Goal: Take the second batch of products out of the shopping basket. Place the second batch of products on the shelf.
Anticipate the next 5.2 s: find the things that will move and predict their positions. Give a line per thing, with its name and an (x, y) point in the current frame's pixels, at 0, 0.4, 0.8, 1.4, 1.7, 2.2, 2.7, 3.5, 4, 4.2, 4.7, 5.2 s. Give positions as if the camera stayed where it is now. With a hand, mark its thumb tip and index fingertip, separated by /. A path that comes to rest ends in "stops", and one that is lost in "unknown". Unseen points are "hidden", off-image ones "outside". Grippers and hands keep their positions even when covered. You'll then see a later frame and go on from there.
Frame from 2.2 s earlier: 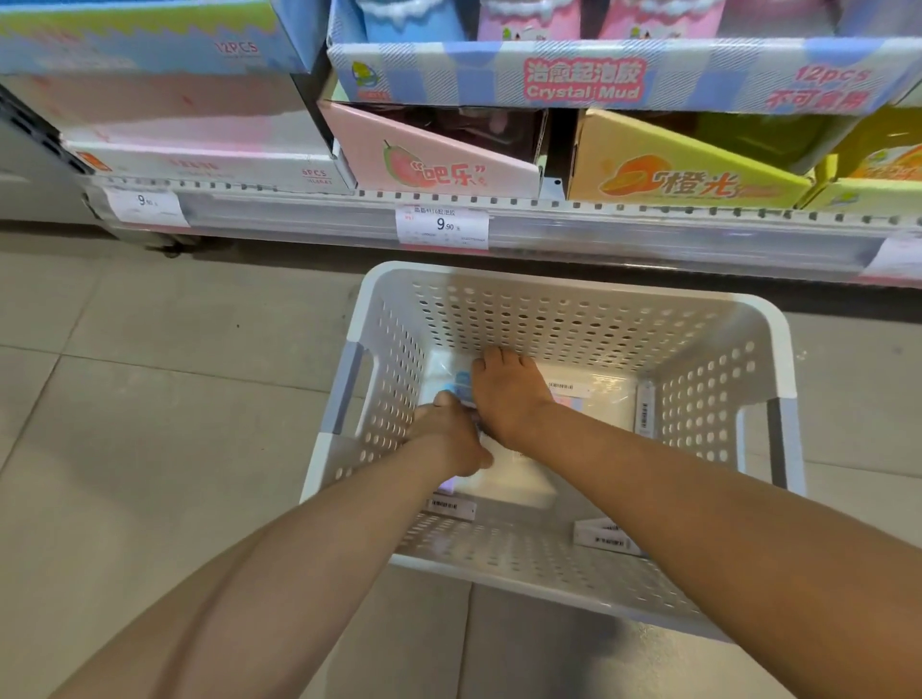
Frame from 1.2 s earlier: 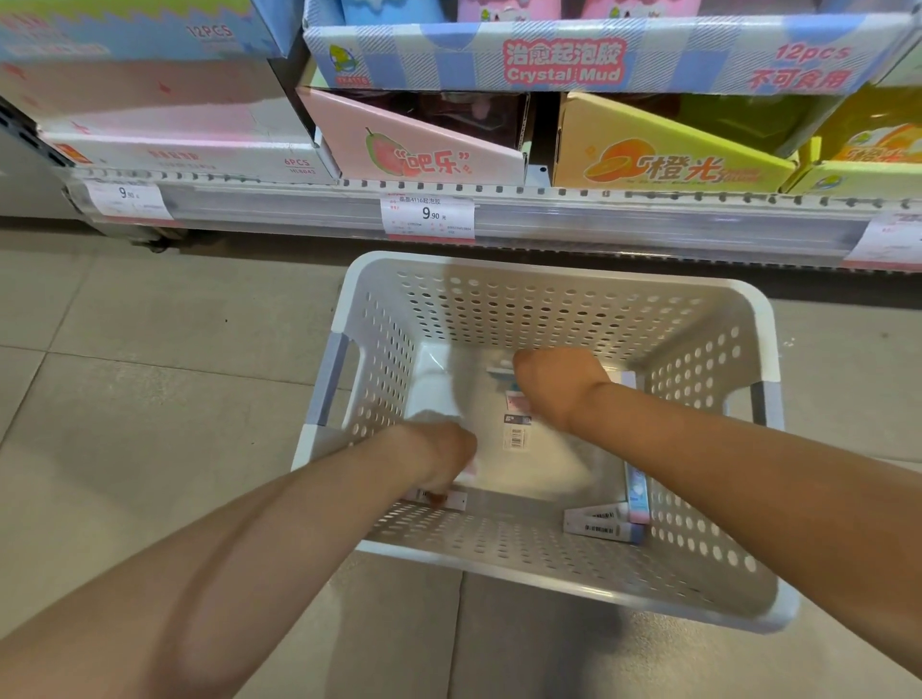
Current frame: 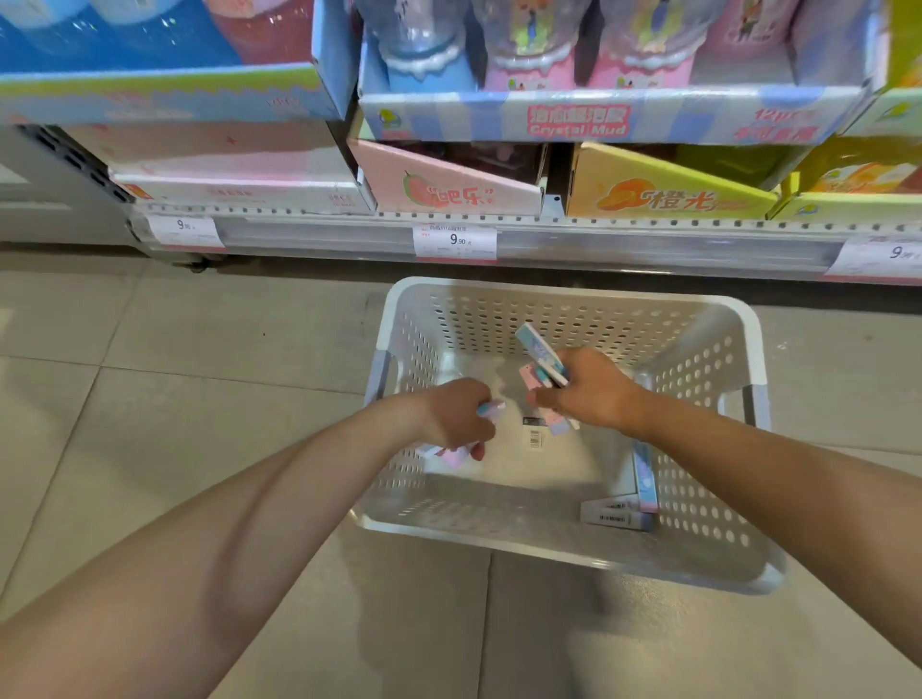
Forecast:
pink and lilac stick eraser: (543, 399) (592, 232) hidden hidden hidden hidden hidden hidden hidden hidden hidden hidden
light blue stick eraser: (539, 347) (642, 96) hidden hidden hidden hidden hidden hidden hidden hidden hidden hidden
blue stick eraser with pink tip: (487, 411) (401, 199) hidden hidden hidden hidden hidden hidden hidden hidden hidden hidden
left hand: (487, 427)/(478, 432) (511, 160)/(454, 185) unknown
right hand: (525, 391)/(538, 386) (533, 223)/(573, 227) unknown

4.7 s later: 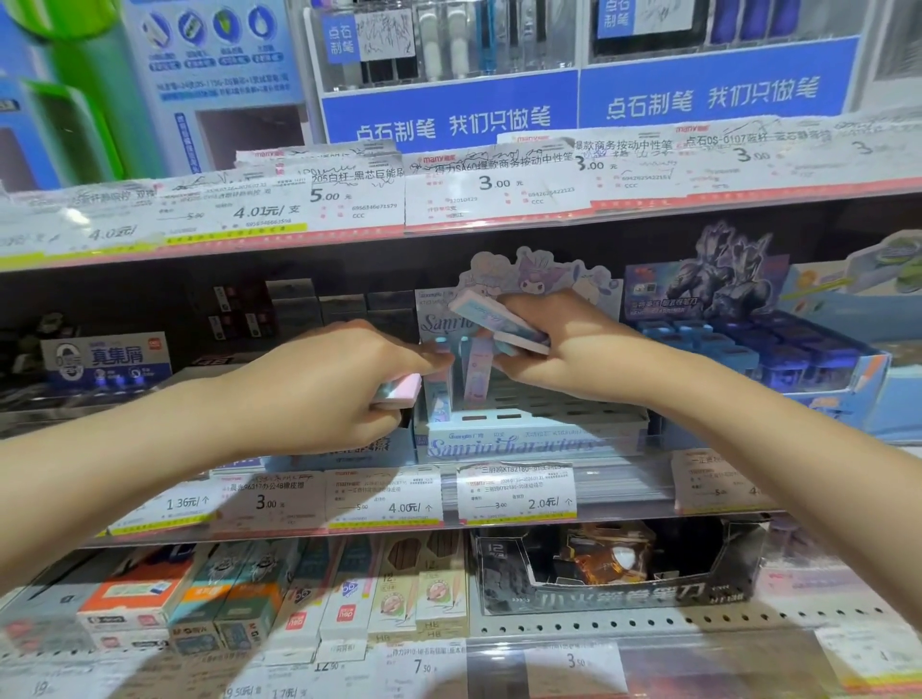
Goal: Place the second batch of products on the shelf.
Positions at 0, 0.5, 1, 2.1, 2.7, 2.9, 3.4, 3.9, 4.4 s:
purple stick eraser with blue tip: hidden hidden (506, 383) (499, 370) (474, 359) (469, 363) (473, 378) stops
light blue stick eraser: (493, 313) (484, 316) (494, 272) (537, 260) (492, 268) (480, 270) (456, 298) (450, 335) (447, 337)
pastel stick eraser with white back: (520, 342) (516, 344) (537, 321) (549, 295) (507, 300) (496, 300) (497, 330) (492, 323) (489, 326)
blue stick eraser with pink tip: (401, 391) (401, 385) (419, 348) (409, 359) (398, 377) (396, 376) (400, 374) (398, 374) (391, 381)
left hand: (393, 400)/(458, 358) (398, 387)/(463, 350) (498, 362)/(447, 384) (421, 374)/(447, 376) (390, 395)/(361, 397) (390, 395)/(366, 393) (393, 392)/(381, 401) (393, 396)/(370, 407) (390, 402)/(382, 422)
right hand: (493, 353)/(499, 349) (492, 378)/(508, 365) (478, 370)/(510, 387) (499, 336)/(498, 317) (471, 321)/(472, 305) (462, 328)/(464, 316) (472, 354)/(479, 349) (468, 363)/(490, 360) (477, 362)/(500, 363)

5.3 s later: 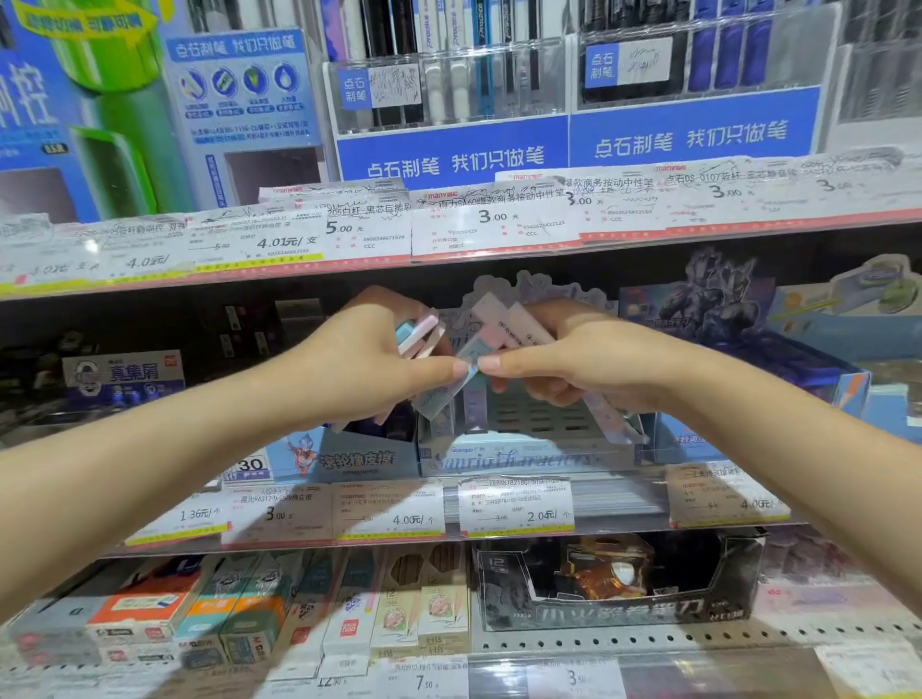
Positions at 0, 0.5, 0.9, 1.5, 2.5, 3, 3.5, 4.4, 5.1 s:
light blue stick eraser: (454, 378) (484, 383) (480, 392) (472, 400) stops
pastel stick eraser with white back: (500, 323) (530, 294) (503, 310) (489, 341) (480, 380) (490, 372) (525, 355) (505, 372) (505, 372)
blue stick eraser with pink tip: (530, 326) hidden hidden hidden (514, 371) (541, 331) (571, 287) (513, 337) (527, 325)
lilac stick eraser with pink tip: (608, 417) (599, 404) hidden hidden hidden (641, 429) (649, 374) hidden (622, 392)
blue stick eraser with pink tip: (426, 339) (405, 334) (403, 387) (397, 387) (416, 382) (437, 391) (428, 394) (420, 384) (425, 371)
blue stick eraser with pink tip: (416, 333) hidden hidden hidden (395, 363) hidden hidden hidden hidden
left hand: (472, 355)/(434, 369) (427, 355)/(412, 366) (403, 403)/(407, 424) (389, 406)/(370, 412) (486, 367)/(467, 374) (471, 392)/(452, 383) (414, 414)/(460, 362) (408, 399)/(420, 392) (424, 390)/(455, 414)
right hand: (475, 367)/(494, 376) (484, 330)/(499, 321) (470, 349)/(478, 343) (467, 368)/(456, 370) (465, 421)/(487, 425) (500, 345)/(513, 387) (529, 331)/(536, 310) (494, 350)/(489, 345) (485, 356)/(483, 345)

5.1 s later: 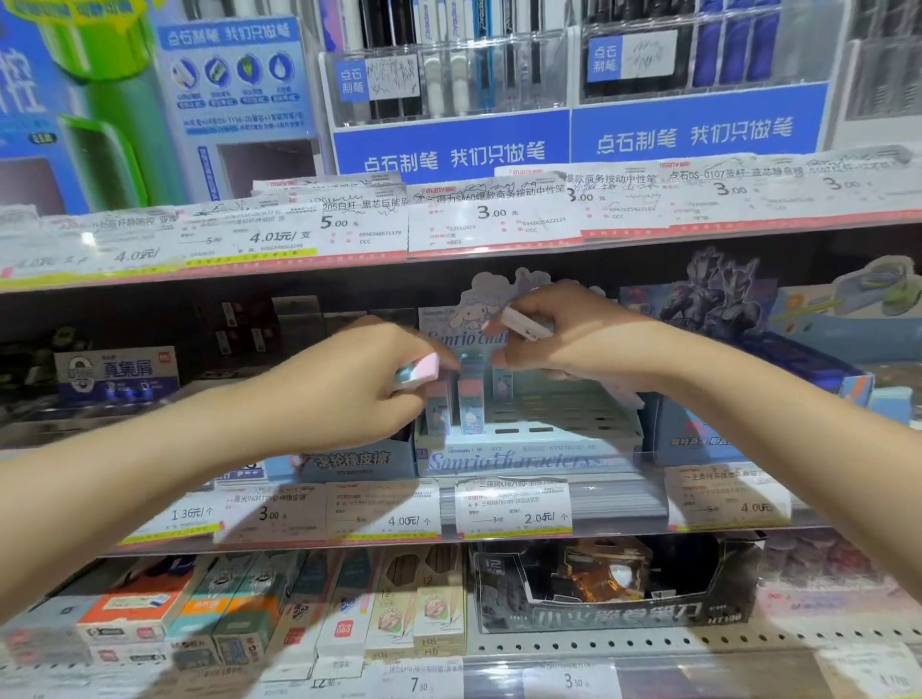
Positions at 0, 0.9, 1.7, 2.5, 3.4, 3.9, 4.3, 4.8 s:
blue stick eraser with pink tip: (526, 324) (491, 365) (526, 363) (514, 376) (502, 383) stops
lilac stick eraser with pink tip: (622, 393) (639, 418) hidden hidden hidden (577, 374) (523, 365) (499, 359)
blue stick eraser with pink tip: (422, 370) (394, 407) (411, 381) (424, 397) (424, 390) (441, 346) (445, 425) (411, 392)
blue stick eraser with pink tip: hidden (360, 389) hidden hidden hidden hidden (428, 404) (390, 371)
left hand: (420, 389)/(453, 414) (457, 378)/(416, 405) (409, 395)/(464, 362) (407, 401)/(474, 366) (407, 397)/(485, 375) (445, 353)/(467, 342) (536, 371)/(520, 405) (496, 350)/(432, 384)
right hand: (484, 356)/(481, 345) (487, 388)/(513, 396) (521, 333)/(525, 307) (508, 364)/(513, 346) (495, 364)/(510, 366) (499, 281)/(504, 289) (497, 258)/(521, 274) (507, 365)/(500, 349)

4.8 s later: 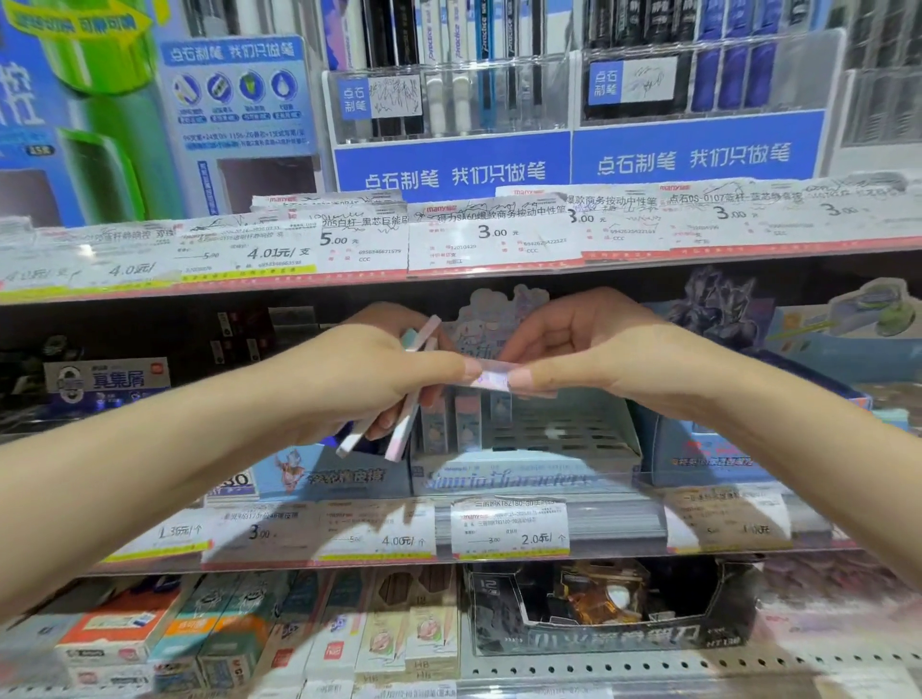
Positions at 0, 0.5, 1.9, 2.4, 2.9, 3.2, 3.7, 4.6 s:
lilac stick eraser with pink tip: (497, 378) (522, 365) (503, 409) (503, 409) (503, 409) hidden hidden hidden
blue stick eraser with pink tip: (408, 411) (433, 354) (411, 401) (466, 340) (537, 337) (517, 395) (507, 396) (503, 403)
blue stick eraser with pink tip: (386, 389) hidden (388, 369) (396, 381) (423, 382) (414, 410) stops
left hand: (494, 368)/(429, 403) (430, 372)/(435, 377) (462, 331)/(406, 381) (480, 342)/(458, 386) (407, 382)/(485, 351) (395, 402)/(499, 374) (380, 405)/(480, 377) (389, 405)/(500, 380)
right hand: (505, 384)/(498, 367) (509, 367)/(494, 316) (484, 369)/(470, 346) (472, 370)/(478, 358) (534, 332)/(533, 314) (509, 389)/(501, 357) (502, 385)/(495, 350) (504, 386)/(482, 374)

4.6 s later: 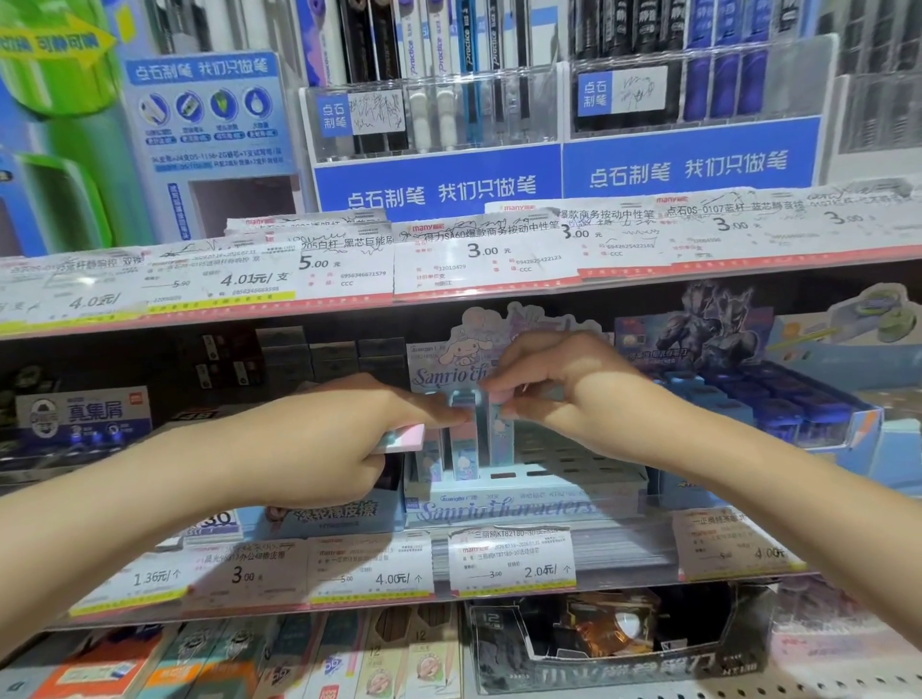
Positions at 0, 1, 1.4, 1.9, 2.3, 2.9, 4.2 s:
blue stick eraser with pink tip: (402, 438) (404, 387) (399, 465) (444, 423) (518, 383) (501, 428) hidden
blue stick eraser with pink tip: hidden hidden (413, 390) (402, 417) (409, 408) (408, 443) (456, 414)
left hand: (379, 433)/(496, 403) (455, 436)/(444, 419) (430, 449)/(479, 444) (461, 424)/(507, 441) (401, 416)/(441, 395) (390, 438)/(481, 407) (514, 459)/(475, 441)
right hand: (500, 407)/(477, 396) (522, 377)/(477, 343) (438, 419)/(429, 411) (478, 372)/(462, 376) (534, 355)/(530, 334) (511, 413)/(486, 394) (466, 402)/(466, 380)

